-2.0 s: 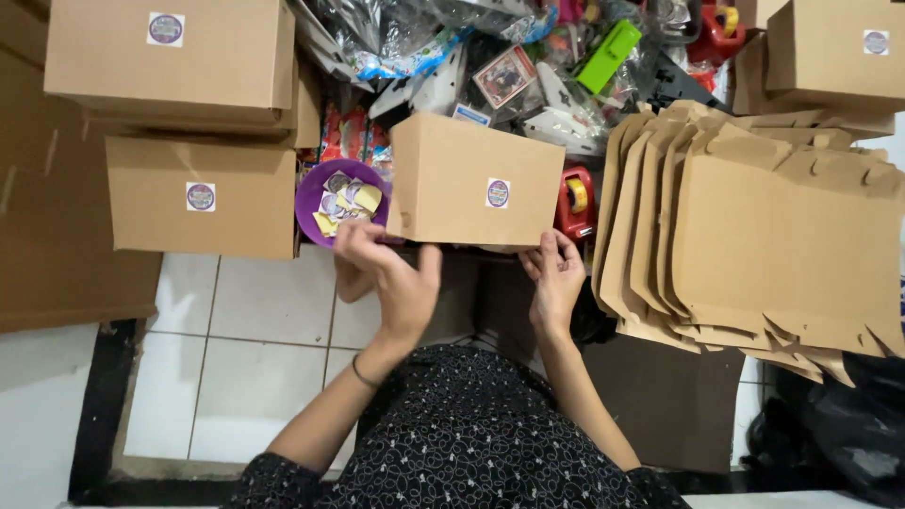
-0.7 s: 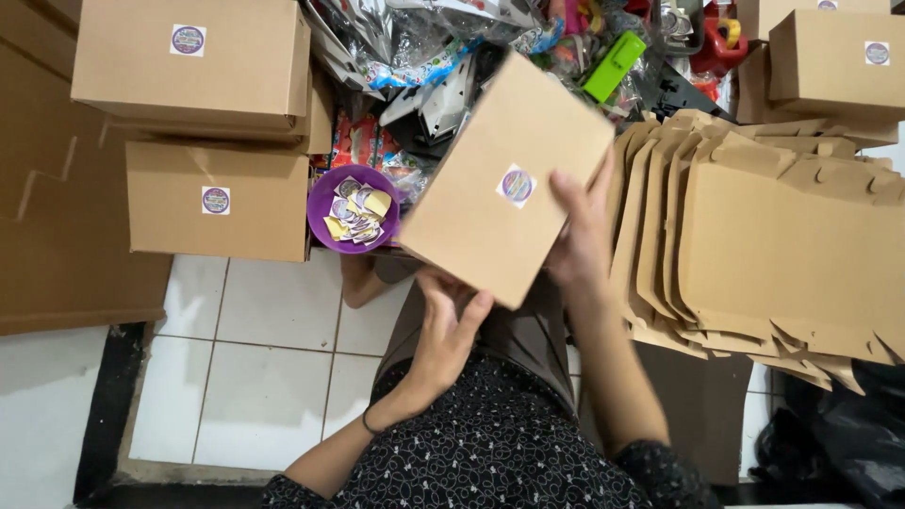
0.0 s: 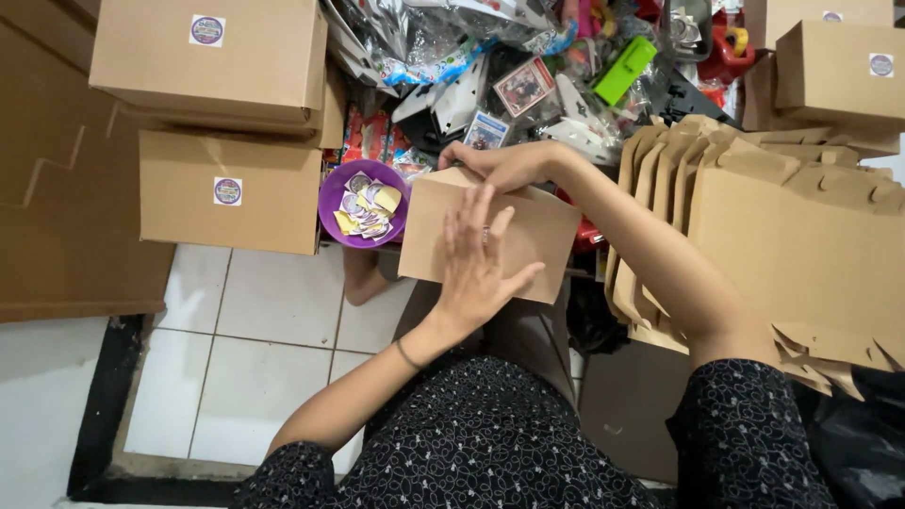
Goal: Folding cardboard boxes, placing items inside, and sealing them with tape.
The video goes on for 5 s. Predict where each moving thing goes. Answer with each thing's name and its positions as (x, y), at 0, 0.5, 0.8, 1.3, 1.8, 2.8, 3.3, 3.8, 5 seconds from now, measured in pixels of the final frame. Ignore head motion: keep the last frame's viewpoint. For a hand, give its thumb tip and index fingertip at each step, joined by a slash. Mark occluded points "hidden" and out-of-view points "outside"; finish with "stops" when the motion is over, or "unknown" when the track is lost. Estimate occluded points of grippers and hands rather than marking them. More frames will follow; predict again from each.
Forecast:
left hand: (539, 261)/(509, 211) (542, 245)/(503, 204) (537, 246)/(507, 201) (540, 238)/(507, 194) (538, 239)/(518, 190) (581, 204)/(554, 208) (579, 203)/(554, 211) (579, 207)/(556, 219) (574, 223)/(550, 230)
right hand: (475, 202)/(449, 169) (433, 166)/(451, 181) (430, 164)/(443, 180) (435, 174)/(436, 181) (513, 162)/(502, 140) (553, 244)/(571, 219) (553, 301)/(566, 277) (545, 295)/(554, 272) (548, 269)/(547, 252)

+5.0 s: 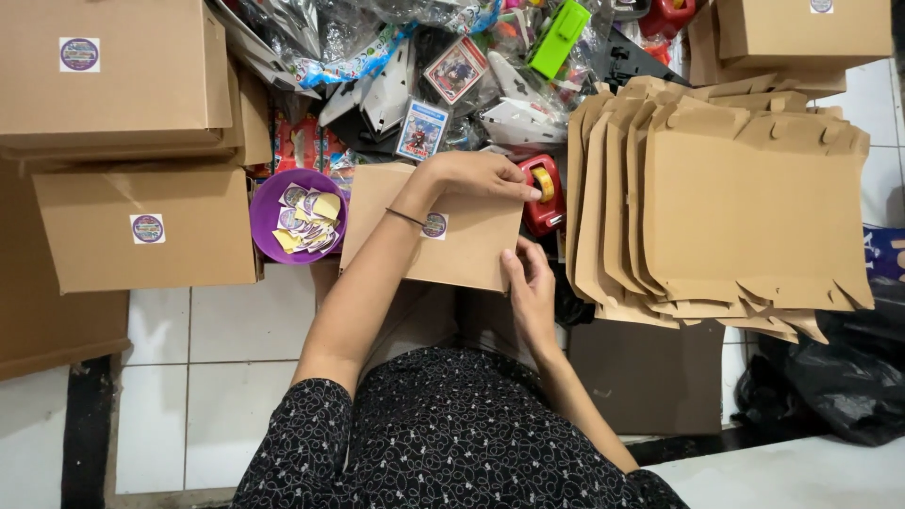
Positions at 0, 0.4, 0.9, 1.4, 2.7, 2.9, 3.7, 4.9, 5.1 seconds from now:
purple bowl of stickers: (298, 216) (298, 216) (298, 216) (298, 216) (298, 216) (298, 216) (296, 215) (294, 157) (294, 157)
left hand: (530, 200)/(506, 209) (533, 194)/(513, 202) (522, 198)/(513, 196) (520, 202)/(515, 203) (521, 191)/(510, 192) (522, 187)/(512, 187) (316, 259)/(324, 244) (372, 241)/(342, 207) (366, 233)/(353, 184)
right hand: (506, 252)/(504, 234) (498, 236)/(509, 222) (500, 232)/(518, 212) (499, 263)/(504, 233) (495, 278)/(519, 243) (494, 273)/(511, 242) (491, 270)/(504, 240) (498, 266)/(512, 237) (500, 263)/(513, 234)

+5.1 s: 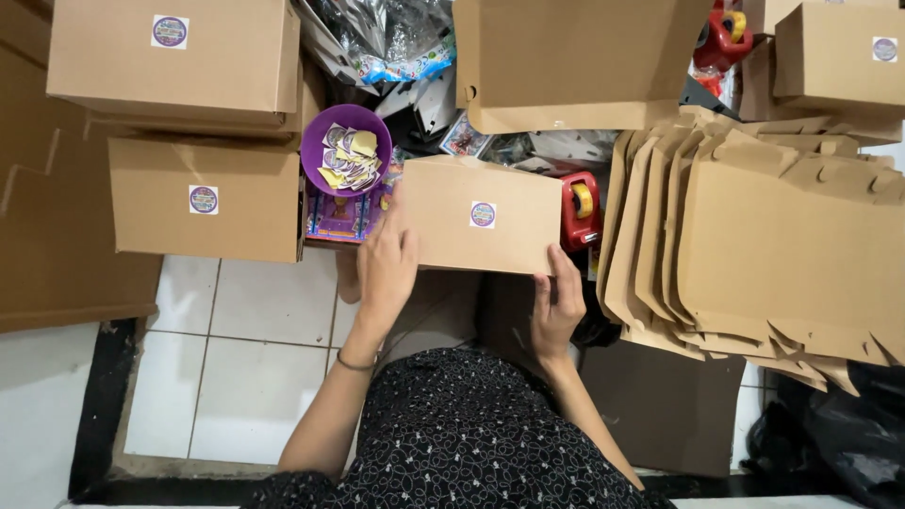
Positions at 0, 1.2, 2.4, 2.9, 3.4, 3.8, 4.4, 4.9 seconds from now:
left hand: (409, 230)/(401, 182) (591, 252)/(580, 225) (574, 243)/(568, 238) (573, 242)/(566, 238) (574, 244)/(565, 238) (576, 244)/(569, 234) (566, 212)/(591, 184) (567, 220)/(589, 184)
right hand: (538, 273)/(553, 245) (597, 289)/(596, 267) (581, 226)/(589, 227) (585, 229)/(590, 227) (586, 237)/(583, 236) (593, 255)/(592, 252) (583, 231)/(614, 202) (580, 224)/(619, 200)

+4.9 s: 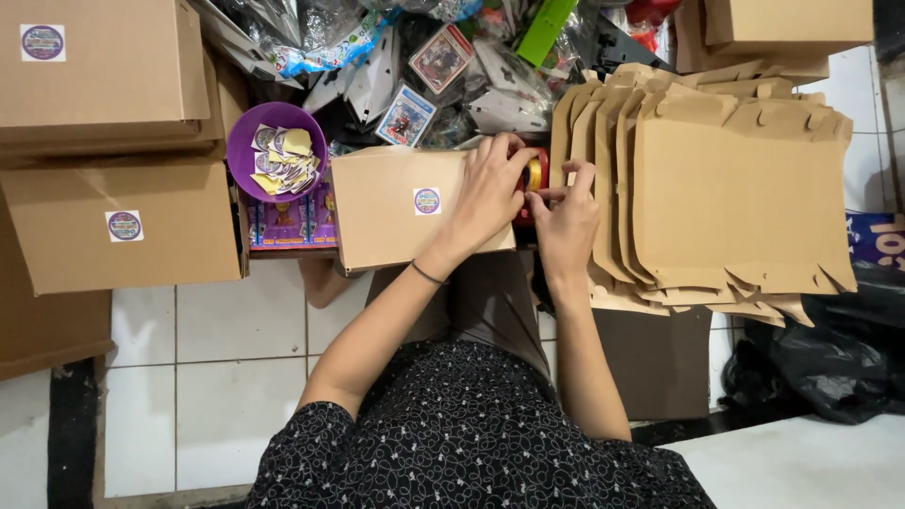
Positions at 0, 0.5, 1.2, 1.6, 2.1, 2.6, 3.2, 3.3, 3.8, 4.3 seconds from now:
left hand: (517, 196)/(533, 157) (515, 193)/(535, 158) (519, 192)/(540, 157) (521, 193)/(539, 154) (527, 203)/(540, 156) (527, 195)/(541, 155) (529, 194)/(541, 156) (528, 195)/(541, 154) (532, 202)/(540, 163) (535, 204)/(537, 164)
right hand: (529, 199)/(563, 170) (540, 207)/(568, 173) (535, 196)/(558, 157) (533, 190)/(553, 160) (536, 180)/(551, 165) (539, 186)/(558, 164) (538, 179)/(554, 163) (538, 181)/(554, 167) (544, 193)/(553, 181) (546, 201)/(550, 194)

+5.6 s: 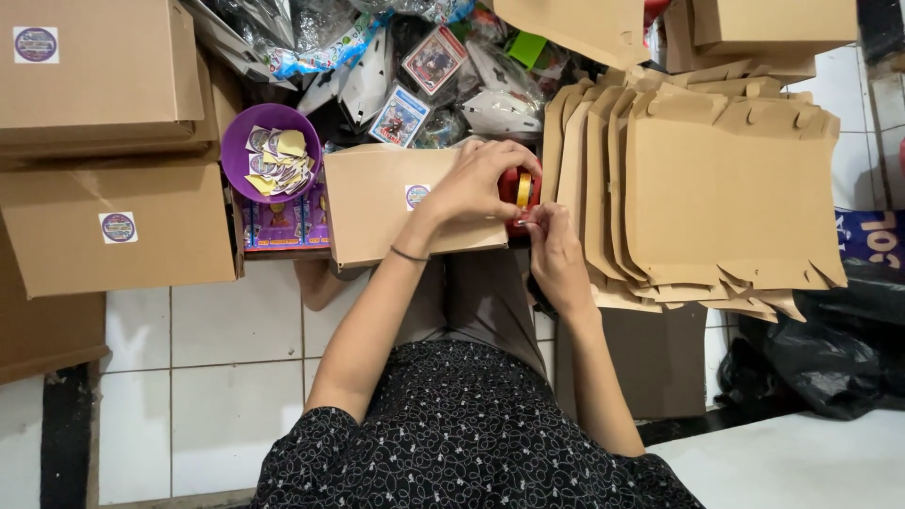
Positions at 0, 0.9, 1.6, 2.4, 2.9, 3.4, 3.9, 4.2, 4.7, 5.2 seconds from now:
strip of clear tape: (525, 216) (525, 220) (523, 222) (523, 226) (522, 237) (517, 196) (493, 167) (477, 169) (457, 139) (447, 141)
left hand: (517, 221)/(534, 179) (525, 210)/(534, 169) (527, 200)/(529, 185) (527, 193)/(528, 180) (527, 180)/(538, 173) (506, 197)/(514, 188) (479, 180)/(480, 177) (465, 176)/(467, 171) (371, 204)/(326, 171) (379, 197)/(333, 184)
right hand: (528, 224)/(533, 220) (529, 228)/(533, 223) (523, 232)/(525, 231) (523, 234)/(530, 233) (532, 256)/(539, 232) (530, 239)/(518, 204) (518, 181)/(509, 159) (481, 165)/(482, 164) (447, 164)/(460, 129) (431, 167)/(453, 128)

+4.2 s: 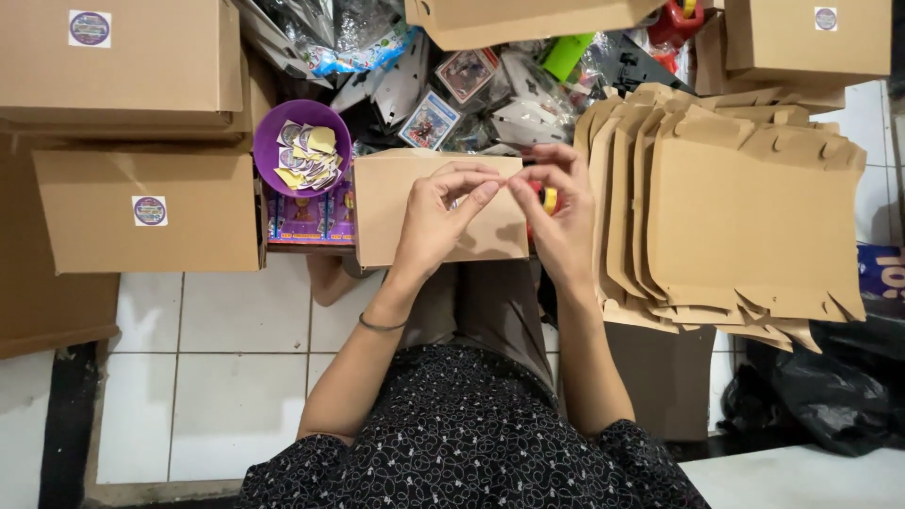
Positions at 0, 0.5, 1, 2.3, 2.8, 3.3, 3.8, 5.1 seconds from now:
cardboard box with purple sticker: (440, 206) (442, 202) (441, 211) (442, 191) stops
strip of clear tape: (509, 180) (490, 148) (478, 149) (461, 130) (450, 129) (458, 132) (464, 129) (451, 143)
left hand: (496, 186)/(498, 180) (398, 207)/(357, 171) (408, 201)/(361, 184) (401, 150)/(398, 164) (396, 153)/(380, 152) (377, 156)/(407, 164) (468, 180)/(443, 146) (461, 170)/(438, 154)
right hand: (514, 176)/(515, 175) (477, 171)/(493, 137) (461, 174)/(486, 136) (454, 154)/(477, 106) (448, 142)/(467, 92) (454, 144)/(473, 82) (458, 133)/(480, 84) (458, 151)/(466, 133)

